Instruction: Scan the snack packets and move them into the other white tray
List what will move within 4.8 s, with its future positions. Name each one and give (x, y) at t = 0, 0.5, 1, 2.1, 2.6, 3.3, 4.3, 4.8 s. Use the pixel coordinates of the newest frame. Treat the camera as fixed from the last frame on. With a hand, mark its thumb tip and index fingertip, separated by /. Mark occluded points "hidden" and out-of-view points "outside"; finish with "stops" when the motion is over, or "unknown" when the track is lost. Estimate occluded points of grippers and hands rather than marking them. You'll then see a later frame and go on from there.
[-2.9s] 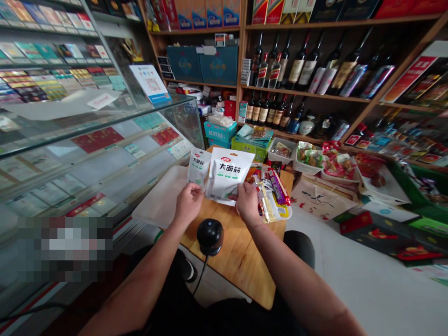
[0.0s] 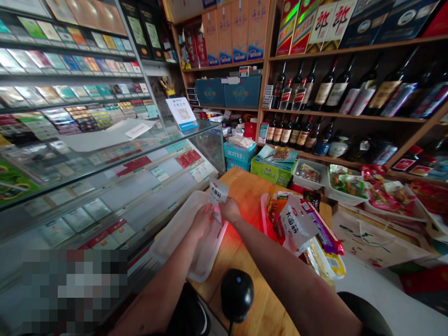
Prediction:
white snack pouch with black lettering: (218, 199) (225, 198) (240, 213) (248, 222) (250, 224) (344, 214) (310, 209) (302, 216)
left hand: (215, 208)/(217, 208) (204, 221)/(206, 217) (226, 248)/(226, 244) (239, 251)/(240, 250) (241, 251)/(241, 252) (280, 251)/(276, 236) (301, 260)/(287, 240) (305, 278)/(287, 255)
right hand: (222, 203)/(220, 203) (231, 198)/(232, 204) (247, 246)/(246, 242) (263, 253)/(265, 256) (269, 254)/(271, 263) (335, 261)/(336, 277) (318, 241)/(317, 246) (358, 247)/(347, 242)

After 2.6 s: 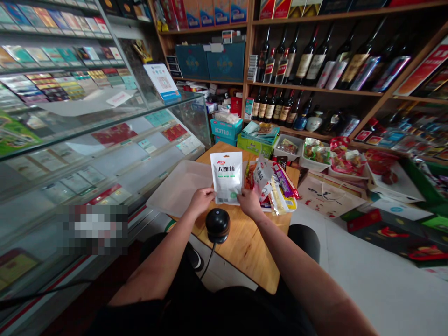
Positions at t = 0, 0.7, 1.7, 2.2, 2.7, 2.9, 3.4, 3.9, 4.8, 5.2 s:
white snack pouch with black lettering: (227, 177) (286, 156) (274, 164) (267, 170) stops
white plastic tray with a small label: (179, 189) (179, 189) (179, 189) (179, 189) (179, 189) (179, 189) (185, 188) (183, 181) (186, 149) (221, 143)
white tray of assorted snacks: (271, 188) (271, 188) (271, 188) (271, 188) (271, 188) (269, 186) (268, 186) (256, 180) (228, 172) (226, 170)
left hand: (218, 193)/(219, 196) (239, 180)/(239, 174) (260, 195)/(253, 184) (260, 203)/(251, 193) (257, 222)/(253, 212) (203, 205)/(194, 200) (183, 207)/(178, 212) (178, 203)/(174, 204) (175, 181)/(172, 179) (210, 176)/(210, 175)
right hand: (239, 195)/(240, 201) (273, 182)/(274, 193) (275, 184)/(275, 188) (298, 182)/(294, 182) (299, 207)/(297, 208) (297, 205)/(297, 202) (291, 202)/(293, 197) (275, 195)/(278, 191) (234, 187)/(237, 184) (264, 184)/(257, 187)

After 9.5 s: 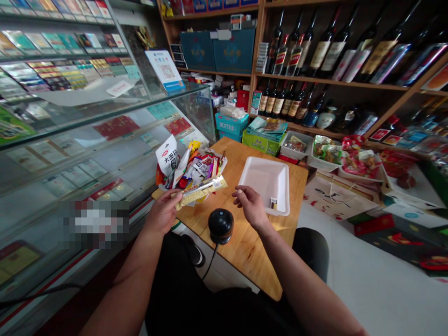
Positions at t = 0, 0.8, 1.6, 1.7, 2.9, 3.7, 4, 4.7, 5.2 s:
pale yellow snack stick packet: (202, 191) (211, 195) (218, 190) (221, 188) (262, 188) stops
white snack stick packet: hidden hidden hidden hidden (196, 189) (189, 189) (192, 192) (215, 198) (216, 201)
left hand: (184, 195)/(181, 191) (193, 188)/(192, 185) (200, 181)/(199, 179) (204, 179)/(203, 177) (199, 196)/(192, 192) (182, 199)/(179, 201) (176, 200)/(173, 201) (201, 196)/(200, 196) (200, 196)/(201, 196)
right hand: (238, 190)/(235, 189) (231, 200)/(230, 205) (239, 199)/(236, 204) (242, 197)/(240, 202) (245, 189)/(244, 189) (231, 190)/(231, 190) (230, 190)/(230, 189) (232, 196)/(230, 199) (233, 204)/(228, 205)

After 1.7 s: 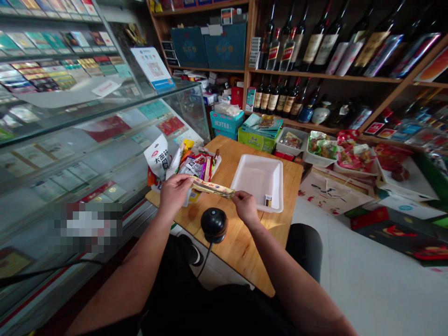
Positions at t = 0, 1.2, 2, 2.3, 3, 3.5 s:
pale yellow snack stick packet: (212, 188) (255, 185) stops
white snack stick packet: hidden (186, 189) (179, 189) (181, 192) (206, 197) (208, 200)
left hand: (193, 179)/(193, 177) (189, 196)/(182, 192) (173, 199)/(170, 202) (165, 201)/(163, 202) (191, 196)/(191, 196) (191, 196)/(192, 196)
right hand: (233, 196)/(232, 201) (235, 187)/(235, 187) (221, 189)/(222, 188) (220, 188)/(221, 188) (223, 195)/(221, 198) (225, 203)/(220, 204)

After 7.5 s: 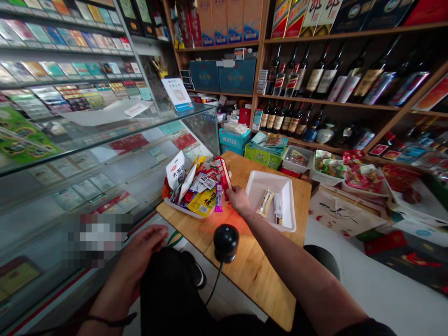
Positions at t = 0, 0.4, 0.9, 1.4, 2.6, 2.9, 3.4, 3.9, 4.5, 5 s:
red snack stick packet: (225, 175) (239, 198) (246, 213) (247, 217) (279, 198) stops
purple snack stick packet: (219, 197) (219, 197) (219, 197) (219, 197) (219, 197) (249, 217) (240, 215) (245, 215) (248, 213) (258, 209)
left hand: (168, 231)/(168, 232) (205, 212)/(206, 201) (226, 214)/(227, 205) (228, 218)/(229, 212) (235, 213)/(233, 213) (226, 215)/(227, 222) (224, 221)/(223, 224) (222, 218)/(224, 219) (229, 212)/(229, 205) (242, 208)/(241, 202)
right hand: (229, 190)/(227, 194) (258, 212)/(253, 210) (269, 222)/(263, 216) (268, 223)/(262, 218) (269, 222)/(264, 222) (245, 233)/(239, 221) (247, 228)/(244, 224) (251, 226)/(248, 225) (256, 221)/(253, 219) (266, 215)/(267, 211)

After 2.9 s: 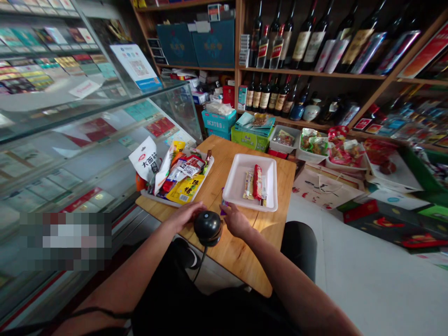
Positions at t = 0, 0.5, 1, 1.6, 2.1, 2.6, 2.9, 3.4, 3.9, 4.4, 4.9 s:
purple snack stick packet: (224, 203) (218, 203) (224, 202) (223, 199) (231, 194) (225, 201) (224, 201) (237, 194) (244, 180) (239, 184) (239, 184)
left hand: (203, 202)/(207, 209) (202, 208)/(203, 211) (200, 206)/(203, 206) (205, 199)/(206, 192) (218, 194)/(218, 187) (211, 201)/(212, 202) (209, 199)/(209, 200) (224, 194)/(223, 195) (226, 190)/(228, 186) (215, 193)/(218, 192) (188, 205)/(192, 203)
right hand: (226, 218)/(221, 206) (229, 213)/(227, 208) (232, 210)/(230, 209) (234, 206)/(232, 203) (245, 198)/(247, 194) (240, 204)/(239, 200) (241, 203)/(240, 200) (255, 192)/(252, 192) (245, 190)/(244, 189) (241, 207)/(239, 204) (224, 200)/(220, 202)

